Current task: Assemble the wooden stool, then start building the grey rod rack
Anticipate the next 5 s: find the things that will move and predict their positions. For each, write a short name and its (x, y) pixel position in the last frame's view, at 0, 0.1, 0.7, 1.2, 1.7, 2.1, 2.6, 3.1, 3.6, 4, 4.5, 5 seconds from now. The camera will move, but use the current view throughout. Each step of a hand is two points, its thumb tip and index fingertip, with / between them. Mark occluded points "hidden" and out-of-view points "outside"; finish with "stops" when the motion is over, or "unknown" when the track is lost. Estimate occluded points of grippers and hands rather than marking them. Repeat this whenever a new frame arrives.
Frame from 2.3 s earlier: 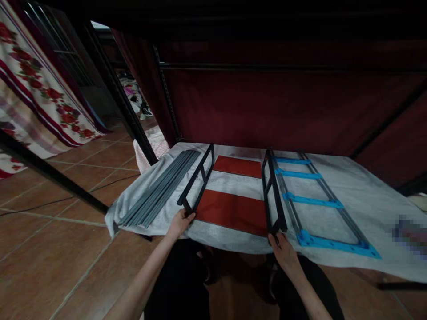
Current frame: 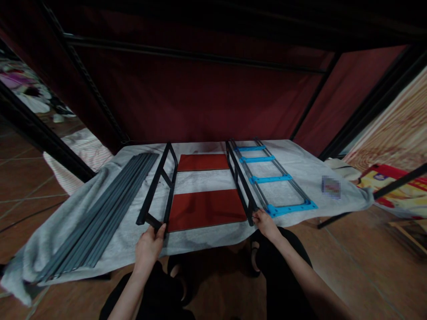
left hand: (164, 225)/(161, 228) (165, 225)/(162, 227) (251, 207)/(244, 188) (258, 208)/(252, 187) (221, 195)/(219, 190) (225, 191)/(220, 187) (232, 202)/(233, 198) (245, 206)/(252, 190) (241, 203)/(253, 198) (239, 203)/(252, 198) stops
right hand: (256, 219)/(253, 219) (256, 218)/(253, 220) (256, 218)/(252, 218) (255, 218)/(250, 215) (254, 221)/(250, 217) (249, 217)/(249, 218) (247, 215)/(247, 214) (245, 216)/(244, 216) (249, 219)/(241, 214) (250, 217)/(242, 212) (248, 215)/(242, 215) (249, 216)/(243, 216)

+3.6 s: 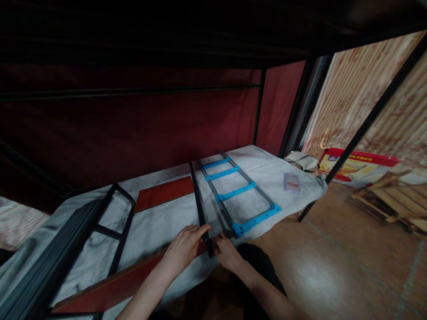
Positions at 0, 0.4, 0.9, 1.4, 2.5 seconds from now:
large red-brown wooden board: (140, 278) (140, 274) (148, 269) (139, 276) (138, 281)

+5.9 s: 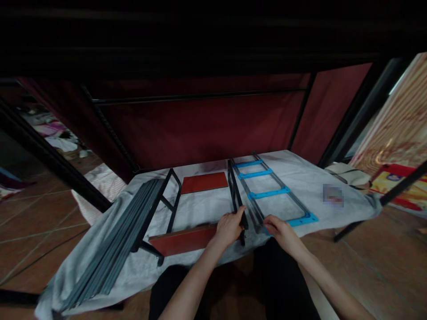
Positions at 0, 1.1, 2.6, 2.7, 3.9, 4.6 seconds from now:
right hand: (267, 226)/(266, 229) (252, 217)/(248, 220) (250, 212)/(246, 219) (251, 214)/(247, 219) (248, 217)/(247, 224) (248, 217)/(246, 221)

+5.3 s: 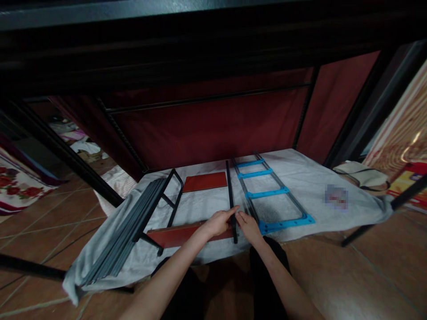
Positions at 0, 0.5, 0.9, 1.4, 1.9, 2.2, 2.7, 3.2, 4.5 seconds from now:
right hand: (237, 215)/(235, 222) (237, 215)/(236, 224) (238, 215)/(235, 217) (236, 214)/(236, 222) (238, 215)/(236, 219) (246, 224)/(242, 227) (244, 237)/(239, 235) stops

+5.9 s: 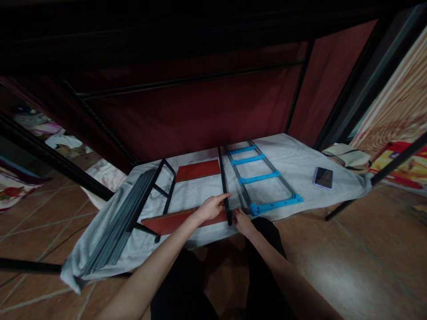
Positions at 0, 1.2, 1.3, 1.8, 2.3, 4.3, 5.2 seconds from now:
left hand: (222, 207)/(231, 195) (222, 207)/(231, 196) (222, 207)/(231, 195) (222, 207)/(231, 195) (222, 208)/(229, 189) (222, 208)/(224, 207) (222, 209)/(224, 208)
right hand: (235, 220)/(230, 217) (235, 219)/(230, 217) (234, 219)/(231, 218) (235, 219)/(230, 217) (235, 217)/(230, 216) (229, 201)/(229, 204) (231, 204)/(229, 207)

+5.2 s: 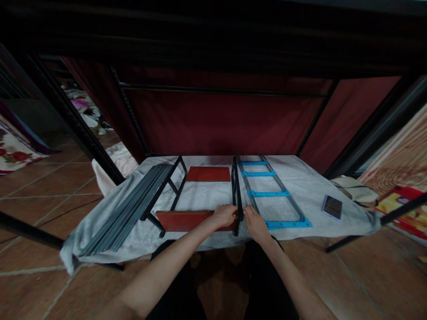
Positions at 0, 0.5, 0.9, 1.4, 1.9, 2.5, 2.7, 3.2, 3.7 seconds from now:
black metal stool side frame: (167, 191) (167, 191) (167, 191) (167, 191) (167, 191) (172, 192) (171, 192) (174, 191) (177, 194)
black metal stool side frame: (237, 191) (236, 192) (236, 191) (236, 193) (231, 192) (231, 194) (230, 194) (227, 194) (219, 195)
large red-brown wooden board: (195, 221) (194, 222) (195, 222) (197, 222) (199, 225) (199, 225) (199, 225) (199, 225) (207, 223)
left hand: (235, 217)/(236, 217) (235, 216)/(236, 217) (234, 216)/(236, 217) (236, 220)/(236, 216) (133, 207)/(139, 206) (150, 215)/(157, 215) (149, 215)/(158, 216) (160, 220)/(157, 211) (155, 229)/(143, 215)
right hand: (245, 214)/(242, 216) (243, 209)/(243, 215) (245, 212)/(242, 215) (246, 208)/(242, 206) (232, 217)/(230, 213) (229, 217)/(227, 215) (230, 217)/(228, 215) (227, 221)/(226, 208) (160, 223)/(148, 215)

